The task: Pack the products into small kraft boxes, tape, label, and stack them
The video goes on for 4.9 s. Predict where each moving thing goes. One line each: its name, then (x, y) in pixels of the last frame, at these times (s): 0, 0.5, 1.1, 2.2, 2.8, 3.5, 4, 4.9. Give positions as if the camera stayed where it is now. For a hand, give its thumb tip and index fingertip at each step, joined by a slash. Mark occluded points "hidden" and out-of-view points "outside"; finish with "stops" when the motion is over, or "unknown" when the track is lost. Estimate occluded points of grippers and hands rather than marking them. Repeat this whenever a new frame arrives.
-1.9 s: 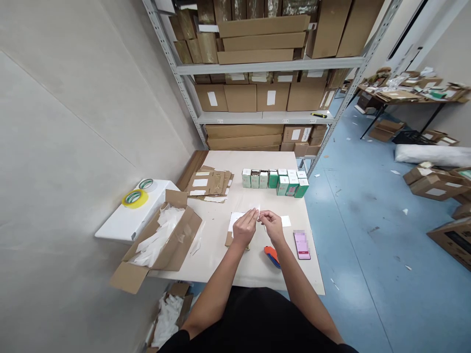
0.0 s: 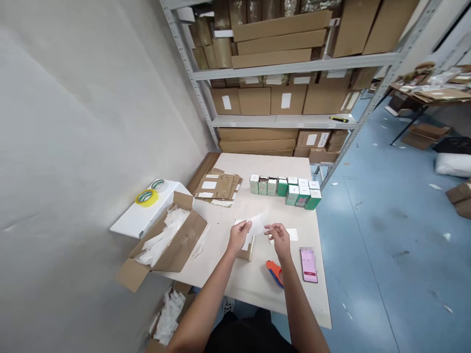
white shipping label: (254, 225) (206, 233) (80, 305) outside (79, 300) (218, 233) (236, 240) (240, 238)
label backing paper: hidden (231, 237) (127, 278) hidden hidden hidden hidden hidden
left hand: (251, 222)/(251, 231) (197, 230)/(204, 234) (49, 335)/(73, 322) outside (99, 308)/(71, 307) (212, 246)/(207, 251) (228, 249)/(225, 251) (229, 252)/(225, 252)
right hand: (270, 229)/(270, 229) (237, 233)/(239, 237) (134, 279)/(143, 279) (83, 352)/(98, 347) (81, 313)/(91, 313) (220, 245)/(224, 246) (238, 250)/(241, 248) (239, 252)/(244, 251)

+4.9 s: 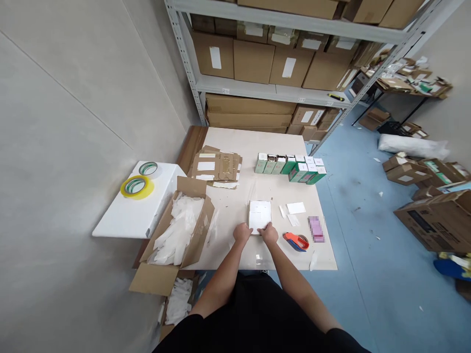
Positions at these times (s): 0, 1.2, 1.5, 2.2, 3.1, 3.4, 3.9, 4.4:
white shipping label: (259, 217) (239, 220) (240, 216) (243, 229) outside hidden hidden hidden
small taped kraft box: (259, 218) (240, 221) (240, 215) (241, 226) outside outside outside hidden
left hand: (251, 231)/(247, 232) (241, 236)/(229, 220) (241, 236)/(228, 216) (255, 257)/(230, 238) outside outside outside outside
right hand: (260, 230)/(265, 227) (245, 231)/(248, 222) (251, 228)/(251, 216) (263, 238)/(257, 224) outside outside outside outside/(198, 346)

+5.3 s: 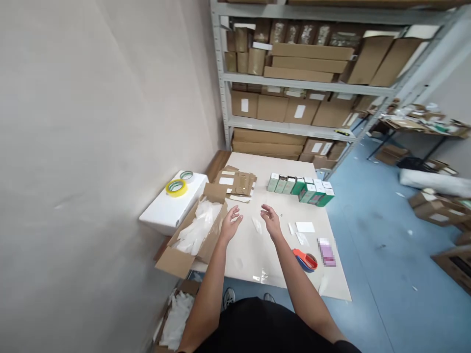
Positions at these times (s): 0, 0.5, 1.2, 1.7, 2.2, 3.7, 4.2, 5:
orange and blue tape dispenser: (305, 260) (304, 255) (297, 248) (294, 228) (274, 225) (240, 228) (231, 220) (181, 209)
left hand: (243, 216)/(238, 208) (273, 233)/(273, 228) (282, 234)/(280, 229) (298, 224)/(297, 225) (275, 222)/(274, 224) (226, 209)/(232, 212) (210, 208)/(213, 196) (138, 228)/(121, 217)
right hand: (262, 214)/(262, 207) (300, 253)/(300, 249) (300, 252)/(301, 251) (296, 238)/(294, 232) (275, 236)/(274, 227) (237, 233)/(238, 230) (226, 224)/(229, 222) (183, 216)/(183, 214)

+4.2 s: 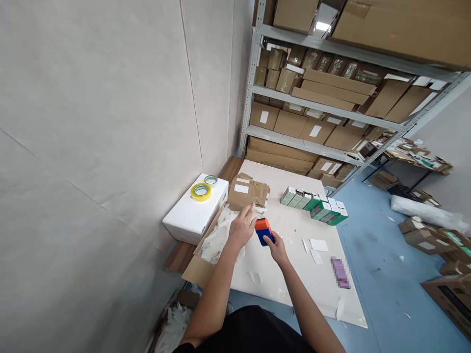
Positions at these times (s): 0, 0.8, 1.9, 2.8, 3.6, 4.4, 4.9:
orange and blue tape dispenser: (264, 231) (210, 214) (193, 212) stops
green and white product box: (321, 211) (321, 211) (321, 211) (321, 211) (319, 209) (305, 224) (283, 239)
left hand: (255, 218)/(257, 205) (184, 233)/(170, 219) (260, 222)/(259, 213) (327, 219)/(325, 211) (323, 216)/(323, 209) (308, 227)/(308, 221) (283, 243)/(282, 235)
right hand: (264, 235)/(263, 233) (214, 222)/(213, 220) (273, 232)/(273, 224) (333, 224)/(335, 216) (326, 215)/(326, 206) (313, 227)/(310, 221) (289, 238)/(287, 235)

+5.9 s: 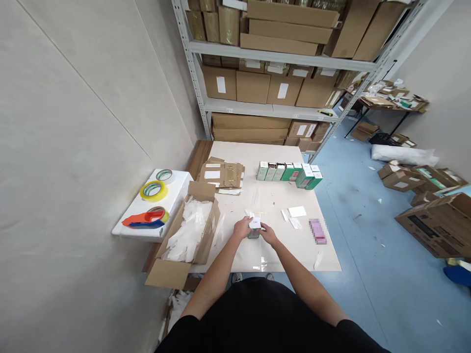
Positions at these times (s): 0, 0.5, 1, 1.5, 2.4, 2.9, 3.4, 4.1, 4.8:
cream tumbler with steel rim: hidden hidden hidden hidden (256, 227) (254, 226) (270, 201) (275, 202) (283, 206)
left hand: (251, 230)/(254, 218) (252, 225)/(253, 224) (252, 221)/(252, 221) (253, 223)/(253, 219) (256, 237)/(256, 221) (255, 237)/(254, 221) (258, 238)/(255, 221) (283, 210)/(268, 186) (288, 200)/(267, 179)
right hand: (258, 230)/(257, 223) (260, 238)/(257, 225) (260, 240)/(258, 225) (257, 235)/(257, 225) (262, 227)/(262, 225) (252, 232)/(257, 226) (271, 196)/(274, 189) (276, 198)/(279, 183) (284, 222)/(294, 191)

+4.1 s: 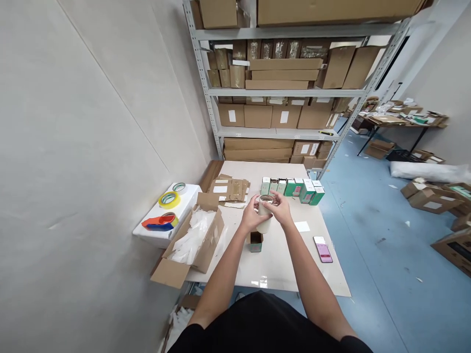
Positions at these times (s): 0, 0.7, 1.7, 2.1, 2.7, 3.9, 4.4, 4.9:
cream tumbler with steel rim: (265, 208) (272, 212) (279, 212) (264, 212) (252, 211) (253, 226) (255, 234) (255, 237)
left hand: (271, 215)/(260, 194) (275, 205)/(260, 188) (283, 205)/(265, 188) (269, 204)/(253, 185) (253, 203)/(242, 185) (256, 225)/(251, 215) (257, 241)/(255, 233) (252, 235)/(250, 231)
right hand: (264, 203)/(269, 191) (271, 225)/(283, 199) (279, 231)/(288, 204) (263, 228)/(278, 202) (248, 224)/(265, 200) (263, 236)/(264, 237) unknown

